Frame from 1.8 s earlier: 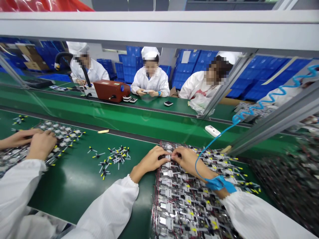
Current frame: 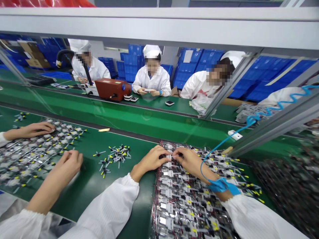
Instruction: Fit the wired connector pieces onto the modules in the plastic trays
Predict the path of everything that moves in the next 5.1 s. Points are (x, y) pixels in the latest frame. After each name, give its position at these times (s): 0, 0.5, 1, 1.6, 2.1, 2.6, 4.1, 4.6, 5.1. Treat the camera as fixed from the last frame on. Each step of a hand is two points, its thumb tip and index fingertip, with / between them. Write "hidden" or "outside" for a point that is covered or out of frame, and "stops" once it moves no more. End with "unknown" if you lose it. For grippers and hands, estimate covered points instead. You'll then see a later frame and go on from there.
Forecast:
yellow-tipped wired connector: hidden hidden hidden hidden (128, 149) (153, 148) (171, 147) stops
left hand: (171, 161)/(173, 155) (171, 161)/(173, 156) (172, 161)/(173, 156) (171, 162)/(174, 156) (128, 151)/(127, 151) (155, 149)/(151, 146) (168, 152)/(170, 150) stops
right hand: (175, 156)/(173, 157) (175, 156)/(173, 158) (174, 157)/(172, 158) (174, 158)/(172, 158) (180, 152)/(177, 154) (179, 153)/(170, 143) (175, 149)/(172, 151) stops

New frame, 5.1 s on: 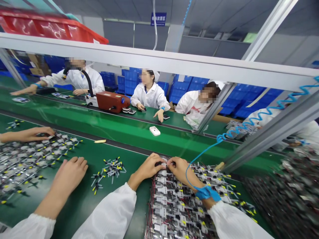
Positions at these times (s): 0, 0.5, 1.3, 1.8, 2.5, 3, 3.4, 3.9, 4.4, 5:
yellow-tipped wired connector: hidden hidden hidden hidden hidden (118, 165) (142, 174) (176, 158) (172, 158) (166, 158)
left hand: (166, 167)/(167, 163) (166, 167)/(167, 163) (166, 168)/(168, 163) (167, 168)/(168, 163) (124, 162)/(127, 158) (121, 166)/(123, 168) (141, 167)/(143, 168) (160, 153)/(165, 155) (159, 159)/(167, 161) (164, 162)/(166, 157)
right hand: (170, 165)/(167, 166) (171, 164)/(167, 166) (170, 164)/(166, 166) (169, 165)/(166, 167) (179, 160)/(177, 163) (176, 159)/(175, 162) (165, 173)/(161, 170) (174, 164)/(174, 161) (174, 158)/(171, 158) (168, 158)/(166, 158)

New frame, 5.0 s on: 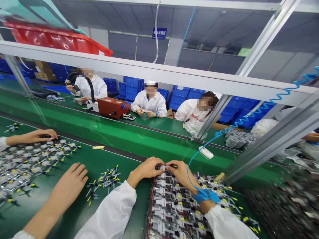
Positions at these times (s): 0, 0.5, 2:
clear tray of modules with yellow connectors: (184, 206) (184, 206) (197, 214)
right hand: (168, 166)/(165, 167) (168, 168)/(166, 169) (187, 167)/(183, 164)

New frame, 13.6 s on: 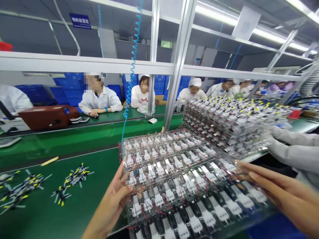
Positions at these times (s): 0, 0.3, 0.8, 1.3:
clear tray of bare white modules: (182, 179) (156, 162) (148, 160) (150, 164)
left hand: (135, 181)/(123, 159) (124, 172)/(110, 160) (130, 178)/(111, 166) (120, 191)/(110, 176)
right hand: (249, 177)/(237, 165) (196, 142)/(191, 139) (173, 133)/(170, 134) (169, 137)/(168, 139)

